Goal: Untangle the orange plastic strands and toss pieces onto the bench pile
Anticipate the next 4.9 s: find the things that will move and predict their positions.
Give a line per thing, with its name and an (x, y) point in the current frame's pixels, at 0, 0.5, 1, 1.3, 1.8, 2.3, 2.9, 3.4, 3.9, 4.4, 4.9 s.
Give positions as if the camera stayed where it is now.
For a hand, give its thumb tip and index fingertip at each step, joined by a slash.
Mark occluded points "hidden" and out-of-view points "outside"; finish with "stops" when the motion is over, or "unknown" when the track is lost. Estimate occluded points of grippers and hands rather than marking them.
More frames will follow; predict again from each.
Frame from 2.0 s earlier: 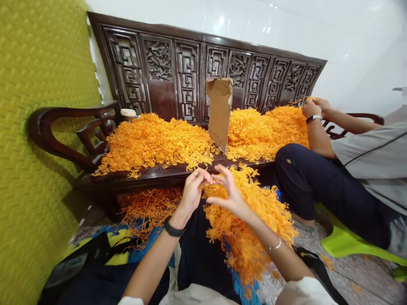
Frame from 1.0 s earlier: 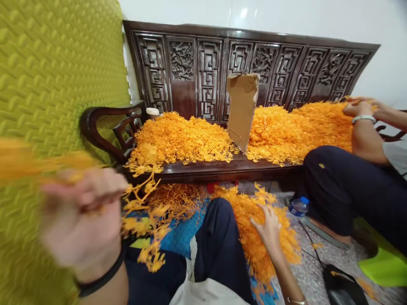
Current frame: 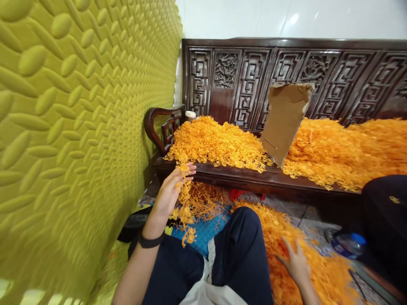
branched orange plastic sprig: (185, 202) (196, 204) (209, 199) (215, 202) (202, 211) (198, 214) (198, 215) (201, 229) (193, 234) (180, 234) (206, 242)
tangled bundle of orange plastic strands: (299, 258) (281, 229) stops
small orange plastic piece: hidden hidden hidden hidden hidden hidden (210, 200) (276, 181) hidden hidden hidden
small orange plastic piece: hidden hidden hidden hidden hidden hidden hidden hidden hidden (203, 208) (262, 188)
left hand: (185, 174)/(191, 166) (204, 188)/(209, 184) (208, 193)/(211, 190) (214, 191)/(210, 194) (208, 193)/(206, 200) (204, 192)/(204, 193) (205, 195)/(206, 202) (200, 207)/(200, 212) (190, 209)/(192, 216) (201, 213)/(200, 219) (215, 233)/(217, 244)
right hand: (276, 249)/(281, 238) (227, 219)/(225, 203) (215, 192)/(219, 180) (218, 193)/(217, 177) (231, 178)/(229, 185) (210, 199)/(209, 189) (212, 202)/(211, 199) (278, 183)/(282, 186) (223, 159)/(226, 155) (202, 212)/(203, 211) (261, 193)/(265, 195)

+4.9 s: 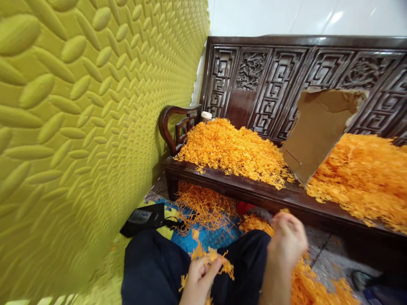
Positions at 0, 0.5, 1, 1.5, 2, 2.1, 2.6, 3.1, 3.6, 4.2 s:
branched orange plastic sprig: (209, 263) (183, 247) (186, 252) (202, 253) (187, 258) (187, 258) (198, 249) (201, 253) (192, 268) (203, 231)
small orange plastic piece: hidden hidden hidden (233, 221) (296, 170) hidden hidden hidden hidden hidden
small orange plastic piece: hidden hidden hidden hidden hidden hidden hidden (239, 225) (330, 182) hidden
left hand: (220, 256)/(221, 267) (195, 223)/(198, 222) (201, 227)/(202, 226) (223, 241)/(227, 235) (196, 238)/(199, 235) (194, 231)/(197, 229) (208, 231)/(208, 236) (232, 249)/(236, 259) (204, 234)/(208, 240) (201, 219)/(201, 212)
right hand: (281, 218)/(286, 221) (234, 178)/(235, 175) (204, 223)/(203, 230) (246, 217)/(242, 222) (247, 175)/(249, 168) (231, 186)/(235, 180) (206, 238)/(204, 219) (246, 219)/(244, 223) (300, 174)/(311, 165) (213, 223)/(209, 215)

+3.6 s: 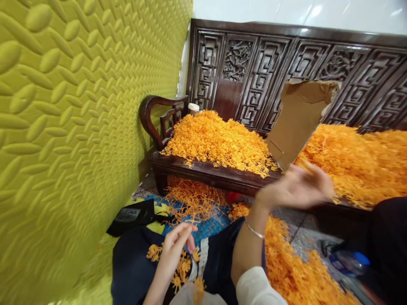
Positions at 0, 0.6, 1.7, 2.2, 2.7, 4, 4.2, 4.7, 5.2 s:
branched orange plastic sprig: (181, 259) (190, 223) (192, 241) (186, 222) (203, 228) (200, 247) (193, 262) (177, 255) (189, 235)
small orange plastic piece: hidden hidden hidden hidden hidden (206, 215) (209, 215) (311, 199) hidden
left hand: (192, 225)/(197, 231) (188, 211)/(188, 205) (178, 222)/(179, 223) (171, 206)/(172, 200) (183, 208)/(181, 197) (197, 225)/(199, 225) (197, 221)/(200, 230) (170, 220)/(175, 224) (176, 213)/(173, 202)
right hand: (281, 162)/(291, 153) (201, 214)/(197, 206) unknown

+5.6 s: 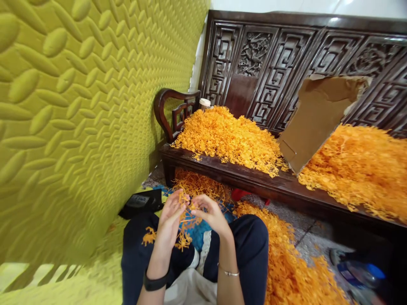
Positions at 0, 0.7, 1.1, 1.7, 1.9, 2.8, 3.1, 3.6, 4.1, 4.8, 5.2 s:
branched orange plastic sprig: (179, 225) (196, 237) (206, 242) (184, 228) (192, 229) (189, 233) (195, 237) (200, 241) (173, 229) (176, 238) (178, 237)
small orange plastic piece: hidden (209, 208) (245, 208) hidden hidden hidden hidden hidden hidden hidden hidden
left hand: (185, 204)/(180, 190) (210, 219)/(205, 223) (218, 229)/(212, 233) (193, 208)/(191, 210) (191, 199)/(190, 199) (211, 228)/(205, 207) (215, 222)/(217, 223) (212, 224)/(207, 234) (174, 208)/(176, 213) (189, 220)/(174, 228) (195, 217)/(185, 219)
right hand: (192, 210)/(193, 201) (208, 208)/(209, 208) (244, 201)/(245, 203) (240, 160)/(239, 151) (227, 182)/(223, 178) (206, 209)/(210, 208) (211, 211)/(213, 214) (234, 201)/(235, 204) (299, 145)/(310, 139) (186, 213)/(185, 208) (194, 211)/(197, 208)

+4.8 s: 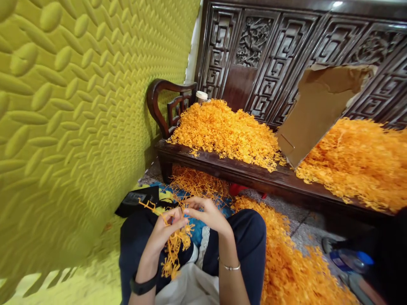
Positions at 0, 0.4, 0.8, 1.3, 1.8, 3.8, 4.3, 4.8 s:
branched orange plastic sprig: (174, 237) (176, 236) (184, 238) (196, 249) (181, 219) hidden (208, 202) (187, 213)
left hand: (187, 218)/(172, 226) (193, 214)/(183, 218) (203, 217)/(201, 221) (208, 225)/(205, 233) (208, 201)/(208, 202) unknown
right hand: (183, 211)/(182, 206) (192, 208)/(195, 205) (201, 208)/(202, 209) (259, 193)/(261, 196) (237, 155)/(241, 143) (174, 224)/(171, 204) (228, 208)/(230, 193) (192, 222)/(196, 189)

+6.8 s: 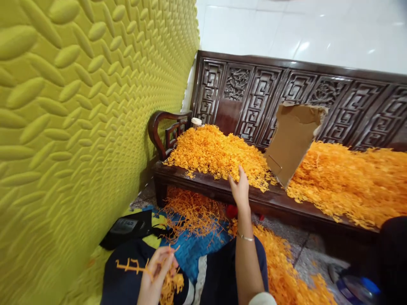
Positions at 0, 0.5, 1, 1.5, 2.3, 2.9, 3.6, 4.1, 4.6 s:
branched orange plastic sprig: (163, 274) (180, 252) (186, 261) (197, 264) (182, 263) (188, 254) (206, 268) (195, 266) (209, 272)
left hand: (175, 255)/(174, 254) (183, 229)/(184, 223) (188, 236)/(188, 237) (202, 242)/(200, 249) (172, 231)/(174, 224) (182, 225)/(181, 217) (202, 232)/(199, 235) (187, 231)/(186, 231) (205, 241)/(204, 245)
right hand: (229, 172)/(234, 168) (187, 235)/(188, 222) (195, 233)/(197, 235) (208, 232)/(209, 237) (238, 171)/(243, 164) (193, 226)/(193, 225) (213, 226)/(213, 232) (194, 236)/(192, 237) (237, 224)/(235, 228)

